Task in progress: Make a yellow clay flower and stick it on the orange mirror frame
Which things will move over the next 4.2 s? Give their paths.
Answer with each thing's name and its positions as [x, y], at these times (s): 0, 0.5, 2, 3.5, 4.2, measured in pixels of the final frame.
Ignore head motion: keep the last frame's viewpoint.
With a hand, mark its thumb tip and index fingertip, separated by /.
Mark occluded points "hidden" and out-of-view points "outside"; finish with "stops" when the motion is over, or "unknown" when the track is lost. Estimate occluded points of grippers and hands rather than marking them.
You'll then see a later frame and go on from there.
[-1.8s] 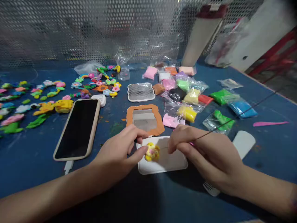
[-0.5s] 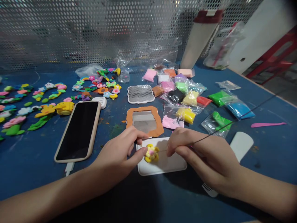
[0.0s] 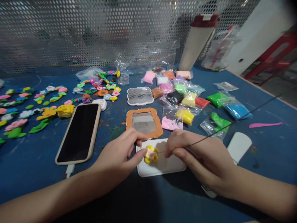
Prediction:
yellow clay flower: [151, 155] [151, 154] [150, 154] [152, 159] [127, 127]
long thin wire: [223, 129] [221, 126] [224, 129] [275, 181] [275, 181]
left hand: [145, 149]/[148, 142] [145, 149]/[148, 142] [148, 163]/[153, 145] [150, 149]/[151, 150] [129, 119]/[127, 123]
right hand: [171, 150]/[167, 158] [171, 150]/[168, 159] [173, 150]/[167, 157] [201, 135]/[189, 131] [201, 131]/[186, 129]

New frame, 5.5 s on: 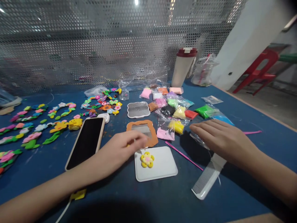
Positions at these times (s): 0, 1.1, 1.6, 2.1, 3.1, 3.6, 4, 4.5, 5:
clear bag of green clay: [200, 140] [200, 140] [200, 140] [194, 136] [172, 123] [173, 128] [176, 130] [172, 124] [172, 130]
left hand: [147, 139]/[151, 145] [173, 161]/[168, 155] [171, 163]/[167, 163] [175, 146]/[171, 149] [173, 128]/[164, 136] [179, 137]/[174, 145] [175, 133]/[168, 145] [175, 142]/[171, 147] [178, 142]/[175, 153]
right hand: [199, 133]/[191, 131] [205, 106]/[200, 109] [198, 113]/[200, 110] unknown

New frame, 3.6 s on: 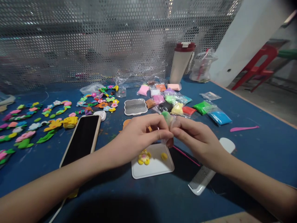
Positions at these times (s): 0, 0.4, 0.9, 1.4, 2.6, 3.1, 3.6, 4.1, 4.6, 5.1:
clear bag of green clay: [167, 123] [169, 125] [166, 119] [166, 125] [169, 122] [174, 125] [174, 115] [176, 116] [174, 115] [168, 124]
piece of green clay: hidden hidden hidden hidden hidden [161, 128] [141, 97] [142, 114] [144, 116] [145, 122]
left hand: [174, 133]/[168, 141] [170, 128]/[162, 140] [170, 138]/[166, 143] [173, 137]/[169, 149] [159, 125]/[162, 123] [171, 134]/[164, 130] [146, 95]/[146, 99] [148, 107]/[159, 109] [152, 106]/[151, 118] [164, 121]/[160, 135]
right hand: [170, 131]/[173, 144] [171, 131]/[177, 146] [172, 131]/[177, 147] [172, 130]/[181, 149] [173, 127]/[169, 118] [170, 126]/[175, 128] [178, 120]/[183, 121] [174, 122]/[176, 112] [174, 121]/[173, 112] [169, 127]/[173, 134]

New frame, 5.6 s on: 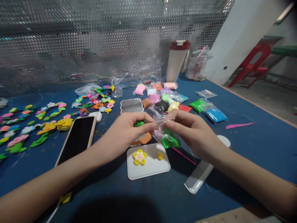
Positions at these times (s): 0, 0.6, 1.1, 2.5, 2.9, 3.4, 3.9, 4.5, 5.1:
clear bag of green clay: [167, 134] [163, 131] [163, 133] hidden [192, 116] stops
piece of green clay: [139, 124] [135, 122] [137, 123] [140, 123] [138, 112] [132, 102] [136, 103] [133, 104] [130, 104]
left hand: [160, 123]/[157, 133] [153, 123]/[157, 129] [155, 122]/[156, 130] [149, 114]/[155, 119] [142, 100]/[146, 117] [141, 105]/[142, 102] [137, 107]/[145, 96] [134, 95]/[143, 98] [138, 104]/[145, 107]
right hand: [166, 124]/[167, 131] [164, 123]/[159, 127] [165, 123]/[164, 126] [142, 88]/[138, 93] [147, 83]/[140, 93] [136, 105]/[125, 95] [143, 105]/[126, 93] [132, 101]/[123, 96] [133, 107]/[129, 104]

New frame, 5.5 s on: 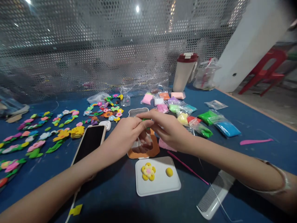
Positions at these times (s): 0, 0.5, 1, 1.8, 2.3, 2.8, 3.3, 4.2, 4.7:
piece of green clay: [146, 120] [156, 123] [151, 115] hidden hidden hidden [153, 129] [172, 136] [166, 142]
left hand: [157, 121]/[153, 141] [156, 116]/[153, 144] [152, 126]/[156, 116] [136, 107]/[154, 108] [135, 109]/[155, 111] [141, 117]/[158, 118] [138, 109]/[162, 116] [153, 125]/[166, 128] [144, 128]/[149, 127]
right hand: [148, 123]/[138, 119] [150, 124]/[149, 123] [152, 118]/[151, 116] [152, 134]/[141, 118] [152, 144]/[138, 131] [159, 150]/[145, 134] [165, 165]/[143, 143] [170, 142]/[171, 124] [164, 147]/[161, 140]

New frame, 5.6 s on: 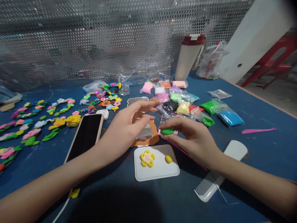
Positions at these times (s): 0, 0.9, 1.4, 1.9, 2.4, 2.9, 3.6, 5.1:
piece of green clay: [168, 131] [163, 132] [163, 134] [165, 130] [168, 132] [180, 119] [165, 127] [167, 135]
left hand: [153, 117]/[160, 105] [165, 126]/[164, 132] [152, 111]/[156, 124] [170, 135]/[169, 131] [169, 132]/[169, 132] [161, 113]/[161, 122] [167, 134]/[158, 138] [172, 133]/[167, 152]
right hand: [164, 135]/[162, 130] [166, 133]/[161, 129] [166, 138]/[164, 135] [168, 135]/[165, 122] [166, 134]/[160, 128] [177, 119]/[174, 125] [165, 130]/[161, 137] [167, 137]/[153, 124]

